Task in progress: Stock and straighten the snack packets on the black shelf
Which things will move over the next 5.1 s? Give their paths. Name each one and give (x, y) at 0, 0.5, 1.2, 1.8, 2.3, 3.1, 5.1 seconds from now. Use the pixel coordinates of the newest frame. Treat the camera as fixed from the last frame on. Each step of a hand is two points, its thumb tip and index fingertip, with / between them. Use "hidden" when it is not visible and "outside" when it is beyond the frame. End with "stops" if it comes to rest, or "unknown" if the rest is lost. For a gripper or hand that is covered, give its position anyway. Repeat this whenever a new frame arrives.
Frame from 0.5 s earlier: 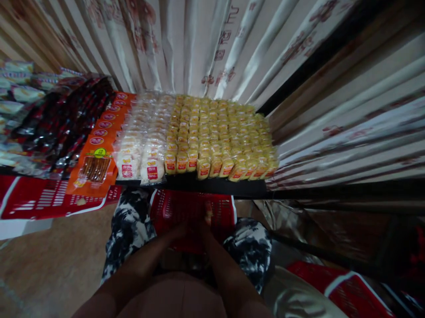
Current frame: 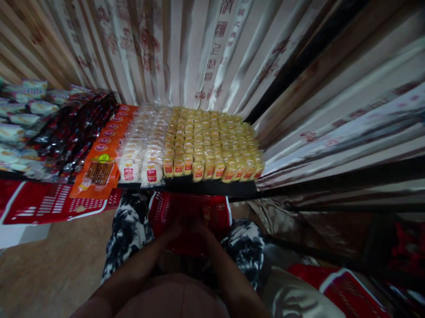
small yellow snack packet with red label: hidden hidden (188, 218) (177, 187) (187, 172) (189, 171) (189, 169)

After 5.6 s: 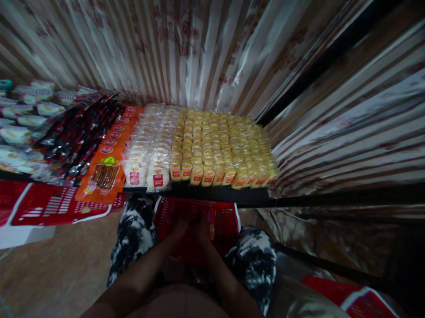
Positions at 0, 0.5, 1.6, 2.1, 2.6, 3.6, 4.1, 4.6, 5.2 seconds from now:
left hand: (189, 216)/(193, 217) (188, 211)/(188, 211) (183, 180)/(182, 170) (182, 179)/(182, 177) (183, 179)/(183, 175) (195, 239)/(199, 233) unknown

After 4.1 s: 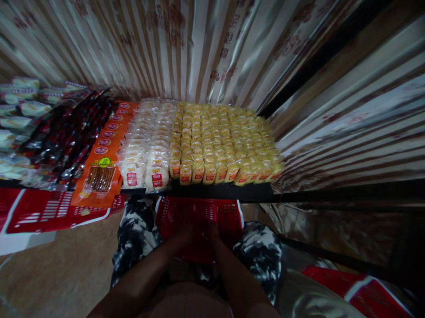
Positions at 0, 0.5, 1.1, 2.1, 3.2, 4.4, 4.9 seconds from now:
small yellow snack packet with red label: hidden hidden (187, 221) (169, 182) (172, 179) stops

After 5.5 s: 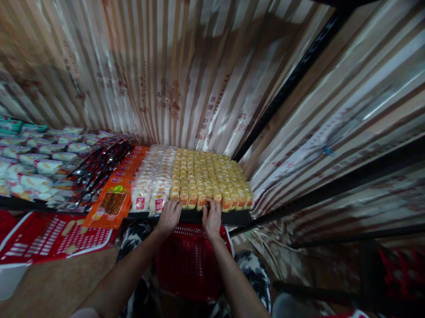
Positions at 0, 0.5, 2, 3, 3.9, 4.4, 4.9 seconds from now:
left hand: (180, 207)/(183, 202) (180, 212)/(185, 207) (212, 222)/(217, 210) (212, 221)/(217, 211) (209, 225)/(214, 217) (156, 230)/(166, 218) (129, 230)/(136, 215)
right hand: (205, 206)/(205, 199) (204, 208)/(201, 203) (188, 172)/(188, 164) (207, 175)/(211, 169) (226, 213)/(223, 205) (210, 226)/(209, 214) (162, 240)/(157, 223)

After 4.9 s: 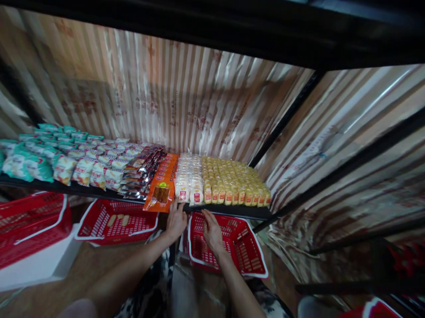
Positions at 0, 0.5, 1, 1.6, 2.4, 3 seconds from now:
left hand: (182, 213)/(184, 204) (180, 204)/(180, 195) (182, 202)/(181, 194) (177, 189)/(177, 183) (179, 174)/(178, 173) (182, 174)/(180, 172)
right hand: (207, 223)/(201, 211) (194, 213)/(190, 198) (194, 211)/(192, 198) (186, 198)/(189, 188) (187, 193)/(188, 183) (188, 192)/(191, 184)

